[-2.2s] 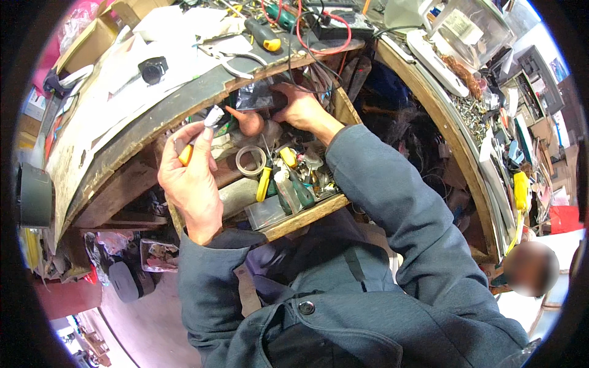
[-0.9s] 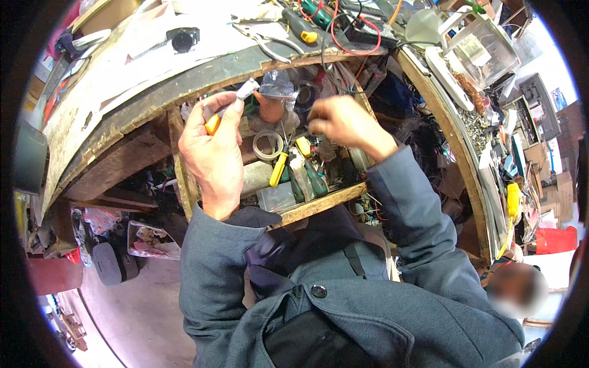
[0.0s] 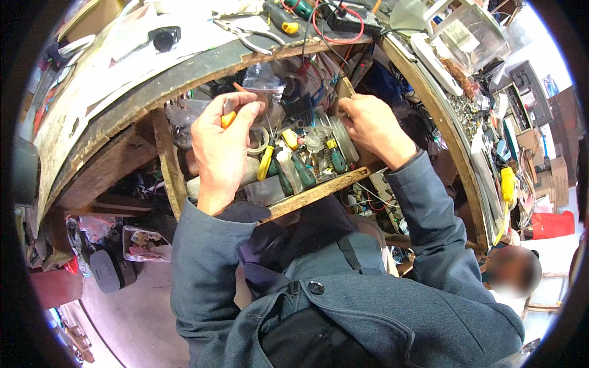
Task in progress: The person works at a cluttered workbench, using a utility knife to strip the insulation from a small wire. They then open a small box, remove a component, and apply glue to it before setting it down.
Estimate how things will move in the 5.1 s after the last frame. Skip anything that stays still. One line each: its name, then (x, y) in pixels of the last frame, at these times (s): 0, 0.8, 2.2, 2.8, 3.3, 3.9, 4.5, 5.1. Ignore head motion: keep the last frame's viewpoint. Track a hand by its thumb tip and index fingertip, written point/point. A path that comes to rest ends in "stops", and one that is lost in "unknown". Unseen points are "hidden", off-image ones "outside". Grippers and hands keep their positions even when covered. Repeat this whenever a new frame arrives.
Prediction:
yellow-orange utility knife: (228, 119) (226, 120) (227, 120) (236, 123) (250, 128) (256, 118) (268, 160) (244, 145)
left hand: (256, 106)/(256, 98) (252, 105)/(253, 99) (254, 103)/(254, 98) (260, 115)/(253, 104) (270, 125)/(266, 109) (268, 117)/(269, 116) (279, 149)/(277, 153) (262, 136)/(258, 129)
right hand: (343, 118)/(345, 112) (280, 176)/(286, 142) (317, 133)/(327, 119) (265, 105)/(266, 108) (263, 112)/(263, 118) (336, 104)/(336, 100) (301, 118)/(304, 118) (270, 125)/(271, 118)

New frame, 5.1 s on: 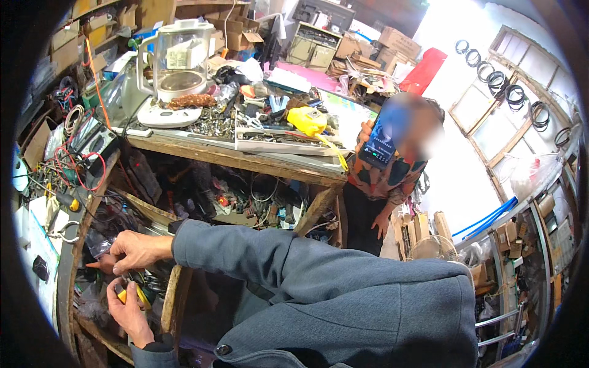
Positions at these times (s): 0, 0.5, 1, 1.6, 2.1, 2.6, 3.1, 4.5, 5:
yellow-orange utility knife: (125, 296) (118, 300) (105, 301) (102, 308) (106, 303) (112, 303) stops
small silver-white piece with a thin tip: hidden hidden (101, 275) (106, 290) (105, 286) (109, 288) (109, 286) hidden (116, 288)
left hand: (127, 281)/(122, 278) (117, 283)/(121, 283) (107, 286)/(103, 280) (100, 290)/(101, 288) (109, 288)/(107, 286) (113, 287)/(113, 286) (114, 290)/(117, 290) (119, 294)/(123, 302) (119, 293)/(120, 294)
right hand: (121, 273)/(119, 266) (121, 282)/(127, 278) (107, 277)/(108, 276) (103, 283)/(104, 284) (106, 279)/(102, 274) (116, 284)/(115, 278) (118, 284)/(111, 279) (125, 293)/(121, 285) (117, 284)/(123, 285)

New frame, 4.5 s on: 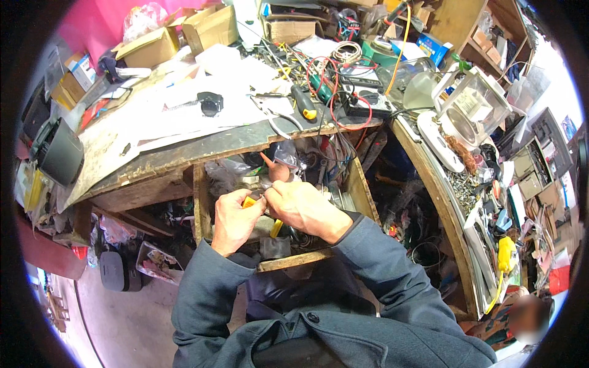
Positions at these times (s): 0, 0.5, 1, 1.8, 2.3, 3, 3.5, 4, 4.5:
small silver-white piece with a thin tip: hidden (270, 198) (270, 201) (269, 198) (266, 201) (265, 201) (266, 216) (271, 210) hidden
left hand: (264, 201)/(257, 207) (268, 203)/(266, 203) (269, 206)/(266, 205) (269, 203)/(267, 202) (267, 209)/(263, 207) (266, 210)/(261, 206) (265, 218)/(263, 218) stops
right hand: (271, 207)/(277, 200) (275, 197)/(278, 202) (275, 206)/(278, 198) (275, 200)/(276, 197) (279, 212)/(277, 204) (276, 216)/(280, 207) (275, 221)/(280, 214) (276, 219)/(279, 216) (282, 235)/(281, 222)

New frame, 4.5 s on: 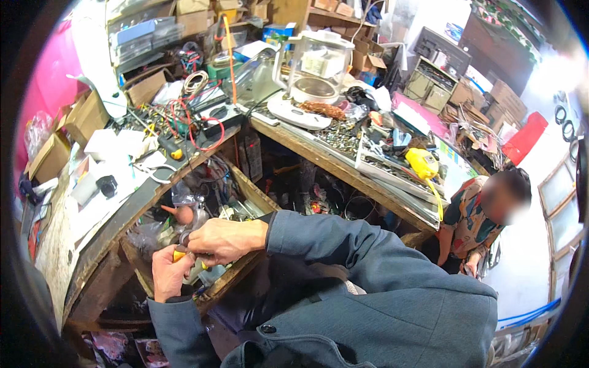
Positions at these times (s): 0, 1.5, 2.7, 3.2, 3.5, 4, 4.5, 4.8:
left hand: (192, 256)/(191, 257) (188, 244)/(184, 236) (176, 242)/(183, 235) (220, 248)/(223, 241) (238, 243)/(237, 235) (258, 242)/(253, 235) (254, 244)/(250, 237) (253, 244)/(249, 239)
right hand: (208, 261)/(201, 251) (189, 239)/(190, 240) (236, 199)/(238, 198) (216, 126)/(219, 126) (268, 1)/(272, 4) (350, 43)/(347, 44) (334, 66)/(332, 62) (339, 56)/(342, 54)

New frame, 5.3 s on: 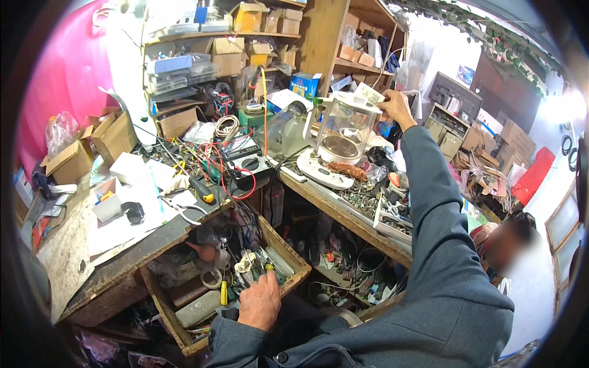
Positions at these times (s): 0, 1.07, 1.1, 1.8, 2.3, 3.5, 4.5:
white rectangular open box: (369, 94) (164, 195) (163, 207) (187, 239) (187, 249) (198, 253) (192, 263)
clear case of green rotary bits: hidden (166, 195) (165, 208) (192, 244) (195, 265) (174, 237) (192, 268)
left hand: (274, 286)/(270, 282) (257, 283)/(251, 277) (256, 284)/(251, 277) (193, 282)/(197, 280) (191, 285)/(193, 286) stops
right hand: (379, 104)/(382, 98) (205, 229)/(203, 221) (206, 239)/(204, 232) (227, 275)/(219, 268) (196, 251)/(181, 255) (160, 218)/(152, 215) (181, 255)/(176, 251)

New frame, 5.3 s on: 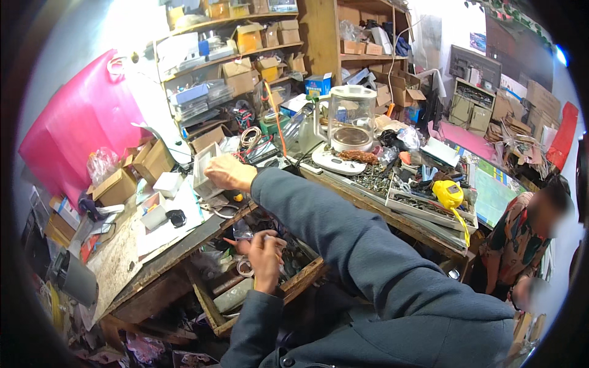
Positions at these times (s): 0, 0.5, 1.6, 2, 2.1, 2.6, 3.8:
clear case of green rotary bits: (211, 197) (207, 170) (207, 170) (207, 170) (207, 170) (207, 170) hidden
small blue and yellow box: hidden hidden hidden hidden (353, 77) (266, 107) (270, 271)
left hand: (266, 237)/(270, 234) (318, 248)/(316, 245) (328, 260)/(325, 248) (331, 257)/(327, 250) (333, 255)/(329, 248) (324, 247)/(321, 242) (264, 284)/(264, 276)
right hand: (213, 178)/(216, 177) (276, 77)/(276, 74) (357, 104)/(353, 102) (361, 91)/(356, 86) (369, 80)/(365, 72) (287, 112)/(271, 103) (281, 270)/(282, 266)

